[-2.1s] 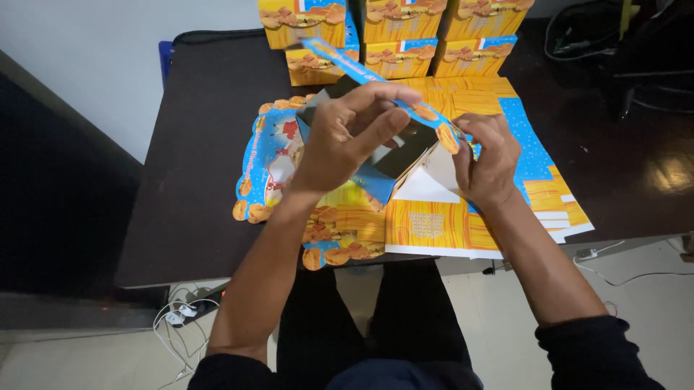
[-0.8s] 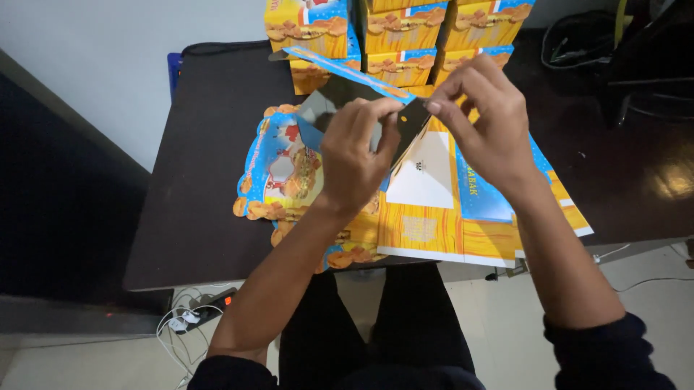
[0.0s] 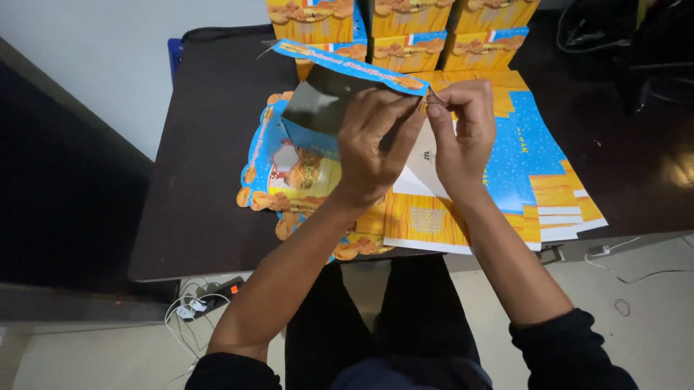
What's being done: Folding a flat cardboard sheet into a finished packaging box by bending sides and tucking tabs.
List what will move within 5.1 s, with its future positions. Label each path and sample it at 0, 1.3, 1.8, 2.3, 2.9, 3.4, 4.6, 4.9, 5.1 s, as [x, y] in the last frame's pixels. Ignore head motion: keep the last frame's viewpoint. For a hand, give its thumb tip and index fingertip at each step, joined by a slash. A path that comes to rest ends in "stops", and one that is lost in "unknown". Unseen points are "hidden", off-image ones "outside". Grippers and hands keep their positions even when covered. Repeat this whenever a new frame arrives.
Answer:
left hand: [429, 113]/[423, 104] [427, 112]/[420, 111] [432, 115]/[420, 109] [433, 118]/[421, 109] [426, 121]/[415, 110] [431, 119]/[422, 115] [419, 123]/[414, 117] [418, 123]/[410, 121] [420, 123]/[411, 123]
right hand: [433, 99]/[435, 98] [445, 99]/[447, 100] [435, 103]/[439, 103] [438, 104]/[440, 106] [433, 108]/[434, 109] [438, 106]/[440, 110] [438, 112]/[443, 112] stops

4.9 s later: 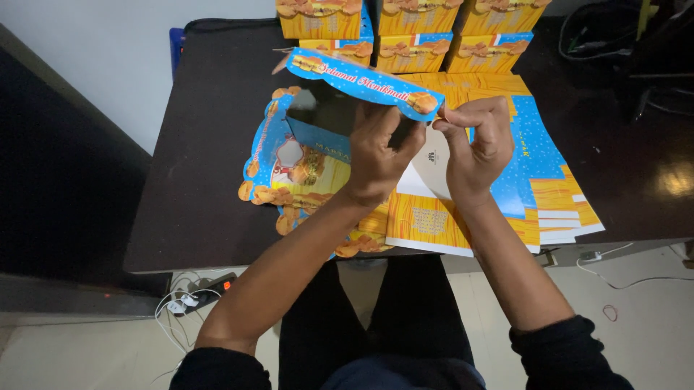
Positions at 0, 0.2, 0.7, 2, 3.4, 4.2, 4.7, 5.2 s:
blue and yellow cardboard box with scalloped lid: [361, 110] [361, 111] [361, 108] [367, 110] [375, 113] [382, 104] stops
left hand: [426, 121]/[417, 119] [428, 122]/[418, 121] [427, 115]/[407, 114] [430, 122]/[414, 113] [435, 120]/[430, 114] [420, 120]/[419, 106] [427, 112]/[426, 108] [421, 110]/[415, 106]
right hand: [441, 114]/[445, 111] [443, 112]/[450, 111] [427, 117]/[440, 104] [433, 116]/[446, 95] [447, 130]/[456, 112] [432, 127]/[451, 102] [432, 127]/[450, 106] [424, 129]/[438, 110]

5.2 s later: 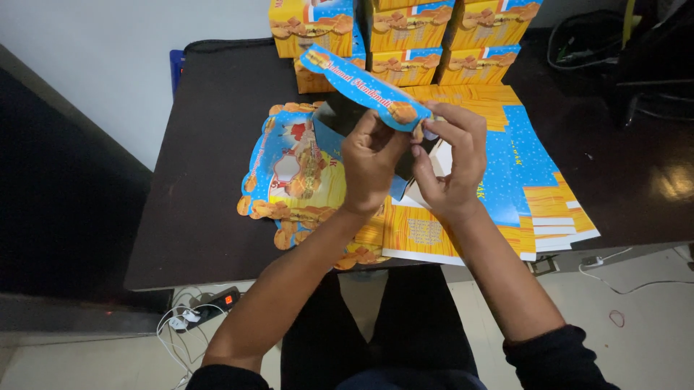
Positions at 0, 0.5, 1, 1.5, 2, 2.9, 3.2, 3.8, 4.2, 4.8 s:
blue and yellow cardboard box with scalloped lid: [374, 122] [372, 119] [374, 119] [370, 131] [408, 143] [422, 135] [393, 113] [422, 102] [417, 104] [408, 105]
left hand: [411, 125]/[406, 121] [424, 130]/[414, 125] [414, 124]/[406, 127] [433, 136]/[435, 129] [424, 158]/[437, 139] [361, 95]/[385, 78] [386, 98]/[375, 87] [410, 162]/[450, 135] [435, 148]/[444, 120] [437, 142]/[436, 126]
right hand: [414, 144]/[426, 125] [422, 137]/[437, 113] [420, 140]/[429, 112] [440, 121]/[461, 107] [497, 101]/[497, 92] [491, 91]/[511, 67] [452, 120]/[457, 110] [470, 118]/[465, 114] [463, 120]/[467, 116] [436, 127]/[446, 124]

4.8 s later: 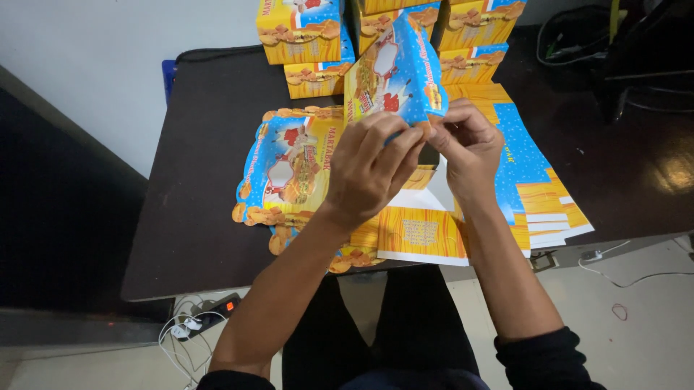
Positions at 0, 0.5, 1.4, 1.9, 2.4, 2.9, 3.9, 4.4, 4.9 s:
left hand: [426, 142]/[424, 126] [416, 132]/[413, 125] [413, 134]/[410, 126] [410, 132]/[410, 128] [409, 134]/[410, 135] [410, 134]/[405, 135] [414, 133]/[414, 133] stops
right hand: [426, 126]/[436, 123] [418, 136]/[425, 129] [419, 133]/[427, 130] [421, 138]/[432, 131] [419, 141]/[430, 132] [414, 140]/[427, 132] [417, 140]/[435, 134] [420, 140]/[432, 135] [426, 134]/[433, 127]

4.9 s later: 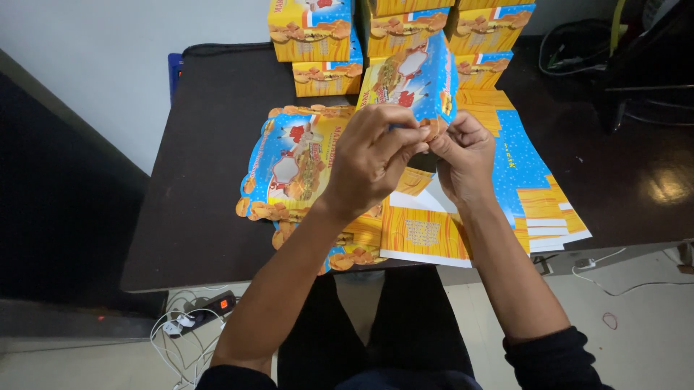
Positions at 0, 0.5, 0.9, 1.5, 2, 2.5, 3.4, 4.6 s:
left hand: [424, 138]/[427, 134] [424, 135]/[419, 128] [420, 137]/[415, 133] [424, 137]/[419, 131] [421, 136]/[417, 127] [426, 134]/[416, 126] [422, 131]/[417, 124] [419, 127]/[417, 118]
right hand: [433, 137]/[440, 131] [428, 139]/[428, 133] [431, 137]/[432, 134] [429, 136]/[435, 132] [421, 139]/[432, 133] [415, 139]/[432, 134] [418, 137]/[434, 134] [433, 129]/[428, 129]

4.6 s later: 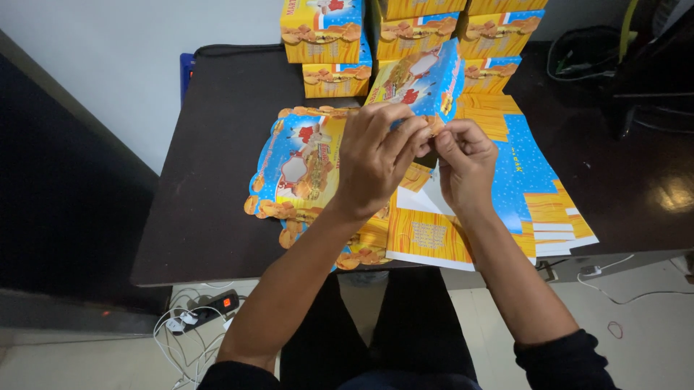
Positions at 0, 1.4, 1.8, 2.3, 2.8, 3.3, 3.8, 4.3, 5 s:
left hand: [428, 129]/[427, 120] [432, 133]/[426, 131] [434, 135]/[430, 134] [440, 140]/[446, 130] [431, 138]/[433, 125] [425, 134]/[427, 126] [424, 133]/[428, 129] [425, 133]/[428, 127] [416, 135]/[421, 135]
right hand: [441, 131]/[436, 131] [442, 138]/[446, 140] [440, 140]/[444, 144] [455, 138]/[457, 141] [445, 136]/[450, 135] [437, 136]/[443, 134] [438, 136]/[444, 134] [444, 135]/[445, 133] [433, 139]/[437, 136]

